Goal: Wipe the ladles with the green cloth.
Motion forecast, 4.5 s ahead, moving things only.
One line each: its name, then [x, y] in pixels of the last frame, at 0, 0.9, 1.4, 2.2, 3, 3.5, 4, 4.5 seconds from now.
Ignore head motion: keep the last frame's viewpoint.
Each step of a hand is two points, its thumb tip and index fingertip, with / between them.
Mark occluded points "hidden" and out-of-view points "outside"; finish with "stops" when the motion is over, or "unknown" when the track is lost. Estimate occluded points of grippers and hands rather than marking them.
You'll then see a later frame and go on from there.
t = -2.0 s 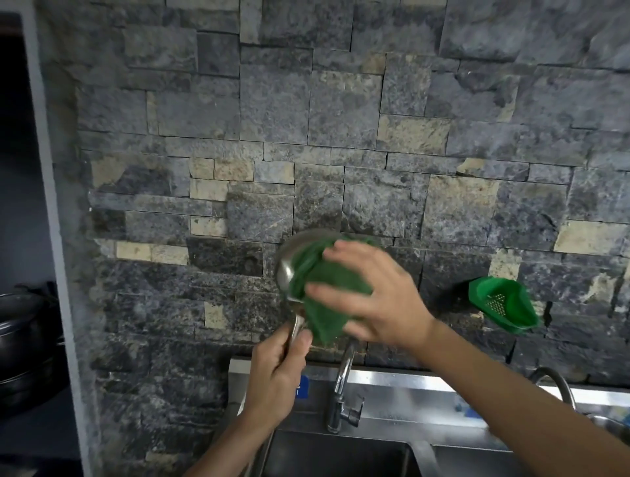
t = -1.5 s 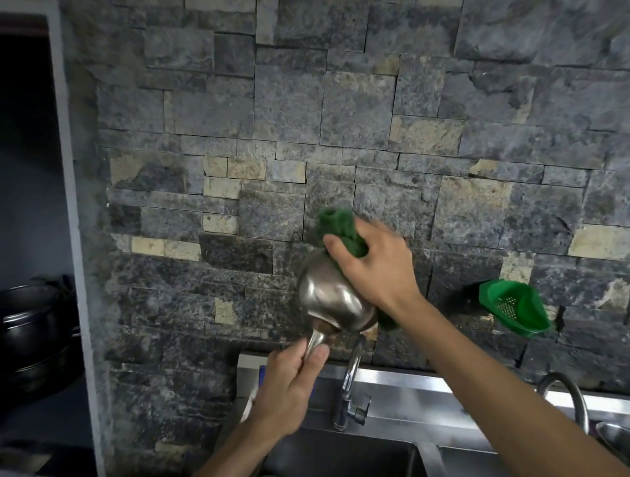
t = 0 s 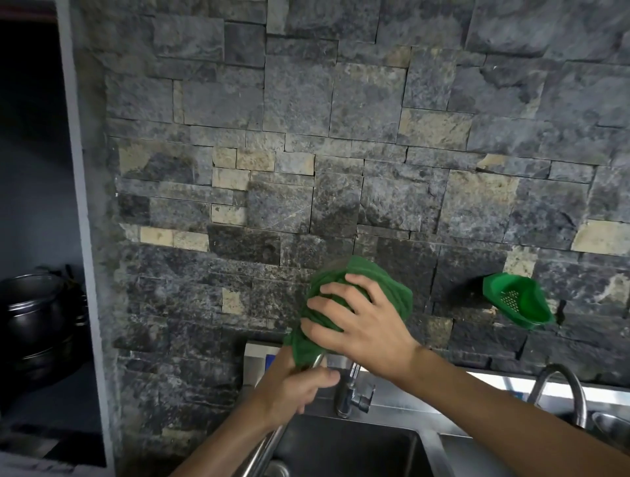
green cloth: [349, 300] [384, 288] [371, 357] outside outside outside outside outside
steel ladle with light brown wooden handle: [300, 388] [361, 358] [371, 331] [444, 459] outside outside outside outside
left hand: [337, 376]/[318, 385] [375, 404]/[356, 412] [381, 415]/[361, 418] outside outside outside outside outside
right hand: [320, 314]/[310, 318] [384, 299]/[373, 288] [380, 373]/[358, 363] outside outside outside outside outside

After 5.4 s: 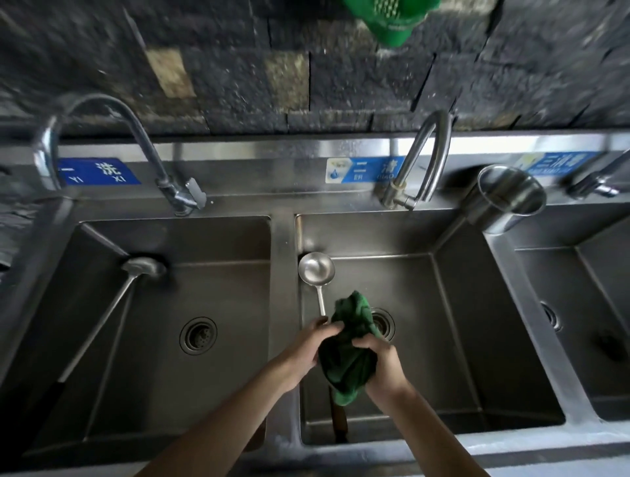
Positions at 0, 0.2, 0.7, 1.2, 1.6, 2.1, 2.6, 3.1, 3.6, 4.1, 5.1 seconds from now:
green cloth: [348, 347] [320, 346] [247, 348] [222, 356] [192, 358] [142, 330] [66, 395] [32, 415] [14, 365] [1, 339] [107, 370]
left hand: [348, 324]/[348, 326] [319, 322]/[323, 319] [208, 318]/[201, 319] [180, 344]/[197, 329] [96, 333]/[112, 336] [46, 336]/[47, 342] [73, 373]/[78, 380] outside [6, 341]/[13, 367] [2, 347]/[27, 328] [48, 397]/[39, 391]
right hand: [354, 345]/[334, 325] [332, 332]/[307, 318] [265, 325]/[254, 328] [237, 308]/[227, 329] [225, 347]/[239, 347] [210, 279]/[230, 296] [80, 372]/[55, 361] [95, 393]/[109, 362] outside/[29, 365] outside/[9, 292] [92, 373]/[112, 361]

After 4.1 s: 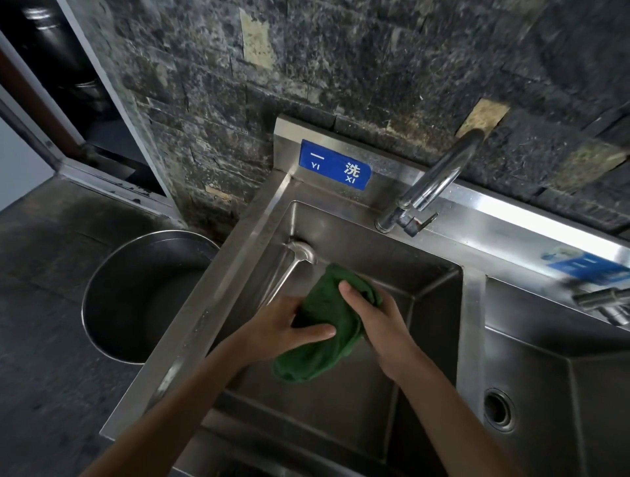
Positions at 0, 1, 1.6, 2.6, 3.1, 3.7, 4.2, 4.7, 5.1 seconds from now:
green cloth: [325, 320] [314, 357] [304, 355] [273, 402] [368, 267] [275, 460] [357, 326] outside [505, 204]
steel ladle with dark wooden handle: [268, 300] [260, 313] [280, 312] [314, 310] [332, 308] [348, 248] [359, 219] [389, 203] [355, 224]
left hand: [334, 330]/[331, 313] [251, 354]/[237, 342] [269, 362]/[253, 359] [289, 434]/[285, 425] outside outside outside outside [391, 393]/[359, 442]
right hand: [341, 286]/[336, 278] [304, 355]/[314, 349] [296, 348]/[306, 343] [305, 402]/[267, 399] [400, 264]/[368, 259] [293, 434]/[255, 463] [402, 283]/[338, 314] [401, 390]/outside [531, 216]/[515, 181]

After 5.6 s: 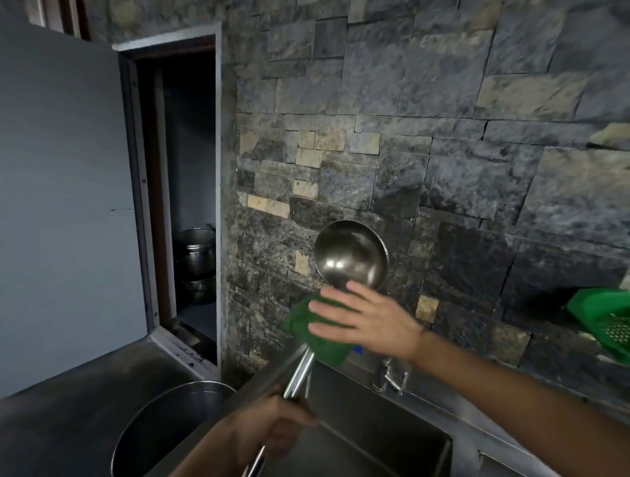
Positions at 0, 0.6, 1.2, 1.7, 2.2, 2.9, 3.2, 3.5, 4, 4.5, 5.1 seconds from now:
green cloth: [317, 329] [317, 317] [388, 293] [365, 297] [392, 302] [395, 297] [393, 316] [421, 306] [433, 271] [341, 310] [397, 252]
steel ladle with dark wooden handle: [298, 379] [292, 381] [319, 388] [336, 368] [315, 382] [329, 390] [308, 376] [305, 375] [302, 383] [299, 397] [291, 378]
left hand: [317, 432]/[294, 416] [318, 350]/[310, 364] [337, 366]/[342, 380] [350, 359]/[355, 366] [342, 361]/[357, 360] [356, 370]/[366, 351] [334, 364]/[346, 350] [336, 341]/[347, 350] [336, 346]/[332, 355] [344, 360]/[347, 355] [337, 342]/[317, 363]
right hand: [345, 313]/[313, 314] [345, 343]/[316, 310] [393, 312]/[400, 300] [377, 330]/[366, 281] [406, 321]/[391, 305] [410, 307]/[390, 285] [410, 341]/[387, 313] [426, 321]/[423, 280] [424, 291]/[439, 247] [333, 330]/[334, 295] [388, 247]/[380, 250]

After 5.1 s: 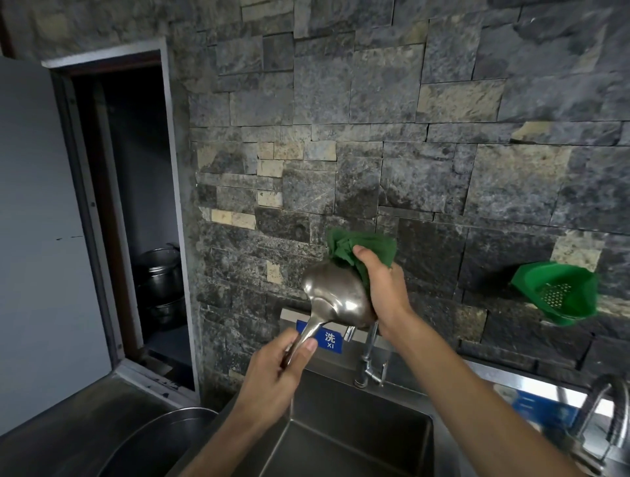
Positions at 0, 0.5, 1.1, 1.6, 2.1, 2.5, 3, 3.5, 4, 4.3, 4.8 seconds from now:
green cloth: [361, 252] [307, 283] [347, 280] [355, 279] [405, 266] [379, 273] [419, 267] [409, 247] [357, 271] [380, 269] [403, 264]
steel ladle with dark wooden handle: [276, 384] [292, 377] [286, 376] [300, 363] [321, 354] [341, 363] [341, 361] [340, 349] [351, 349] [360, 356] [367, 347]
left hand: [316, 342]/[298, 366] [328, 336]/[322, 345] [332, 341]/[330, 345] [344, 340]/[347, 327] [362, 324]/[371, 316] [374, 333]/[363, 355] [372, 327]/[363, 352] [359, 295]/[364, 323] [369, 313]/[378, 323] [384, 292]/[380, 334] [384, 269]/[381, 309]
right hand: [352, 248]/[346, 251] [307, 293]/[316, 273] [341, 286]/[342, 252] [352, 280]/[355, 254] [409, 256]/[404, 260] [376, 266]/[378, 264] [409, 262]/[410, 274] [406, 238]/[410, 238] [370, 291]/[360, 242] [400, 266]/[379, 249] [416, 296]/[419, 270]

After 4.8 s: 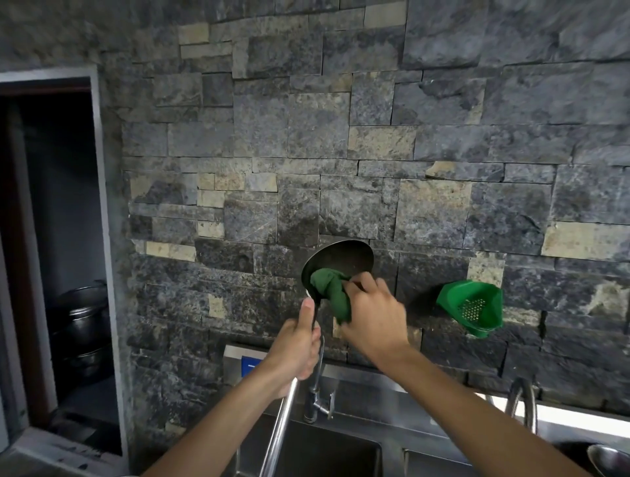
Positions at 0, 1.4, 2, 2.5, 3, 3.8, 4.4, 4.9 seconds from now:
green cloth: [333, 291] outside outside outside outside outside outside outside
steel ladle with dark wooden handle: [293, 379] outside outside outside outside outside stops
left hand: [312, 297]/[309, 338] outside outside outside outside outside [371, 469]/[380, 464] outside/[426, 473]
right hand: [345, 322]/[347, 296] outside outside outside outside outside outside outside

